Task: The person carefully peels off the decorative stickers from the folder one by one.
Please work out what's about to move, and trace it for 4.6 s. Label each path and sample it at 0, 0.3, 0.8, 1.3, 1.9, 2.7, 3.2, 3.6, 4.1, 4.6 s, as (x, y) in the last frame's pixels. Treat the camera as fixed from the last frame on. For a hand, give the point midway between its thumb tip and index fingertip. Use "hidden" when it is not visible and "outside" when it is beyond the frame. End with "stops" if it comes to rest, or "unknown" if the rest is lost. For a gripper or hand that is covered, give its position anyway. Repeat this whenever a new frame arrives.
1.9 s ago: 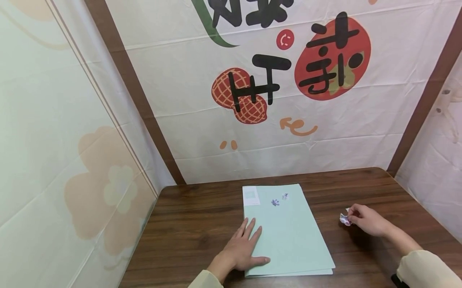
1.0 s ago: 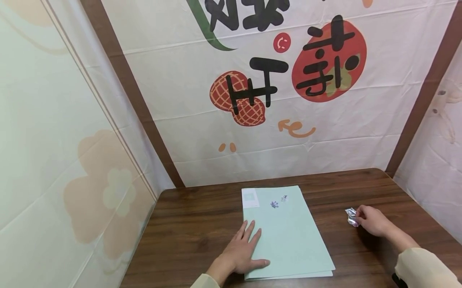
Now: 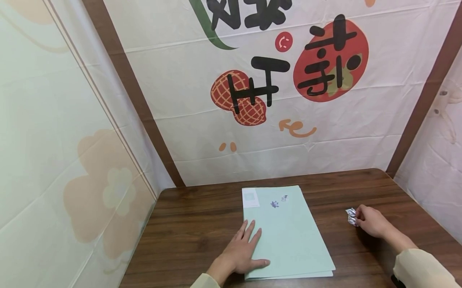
right hand: (346, 218) (345, 219) (344, 219) (341, 219) (340, 217) (321, 209) (298, 208) (290, 212) (281, 209) (273, 208)

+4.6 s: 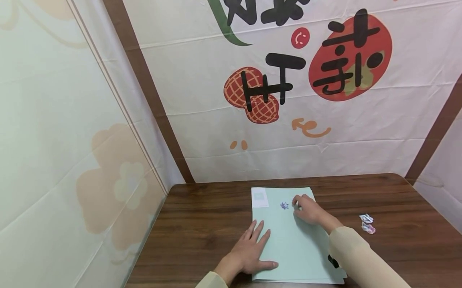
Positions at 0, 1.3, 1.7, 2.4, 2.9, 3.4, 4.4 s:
purple cartoon sticker: (284, 206) (285, 205) (284, 204) (283, 205) (284, 205) (285, 205) (297, 202)
right hand: (284, 208) (279, 203) (276, 202) (276, 203) (276, 202) (278, 201) (288, 200)

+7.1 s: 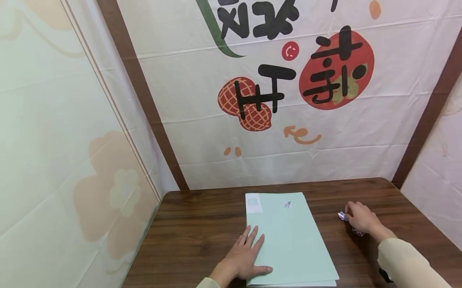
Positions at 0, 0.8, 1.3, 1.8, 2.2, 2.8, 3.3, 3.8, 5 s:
right hand: (337, 213) (335, 213) (334, 215) (333, 214) (330, 213) (315, 207) (301, 205) (289, 205) (281, 203)

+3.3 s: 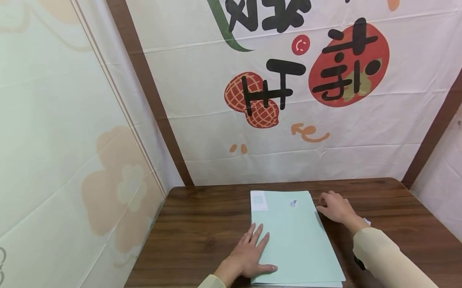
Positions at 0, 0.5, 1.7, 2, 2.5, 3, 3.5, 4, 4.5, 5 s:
right hand: (308, 205) (296, 205) (287, 203) stops

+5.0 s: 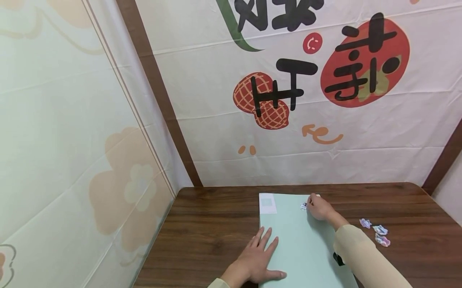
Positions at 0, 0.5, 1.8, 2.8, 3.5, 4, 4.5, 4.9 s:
white and lilac sticker: (304, 206) (304, 206) (305, 208) (305, 208) (313, 209) (321, 210) (338, 214) (352, 221)
right hand: (299, 204) (298, 203) (299, 205) (299, 204) (306, 205) (314, 207) (330, 210) (344, 217)

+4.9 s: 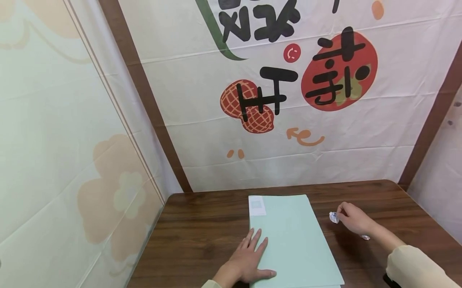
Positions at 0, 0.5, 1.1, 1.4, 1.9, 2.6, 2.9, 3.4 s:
white and lilac sticker: (334, 217) (349, 226) (351, 230) (350, 230) (350, 230) (349, 230) (349, 230) hidden
right hand: (327, 214) (342, 221) (344, 227) (342, 227) (342, 226) (340, 231) (341, 230) unknown

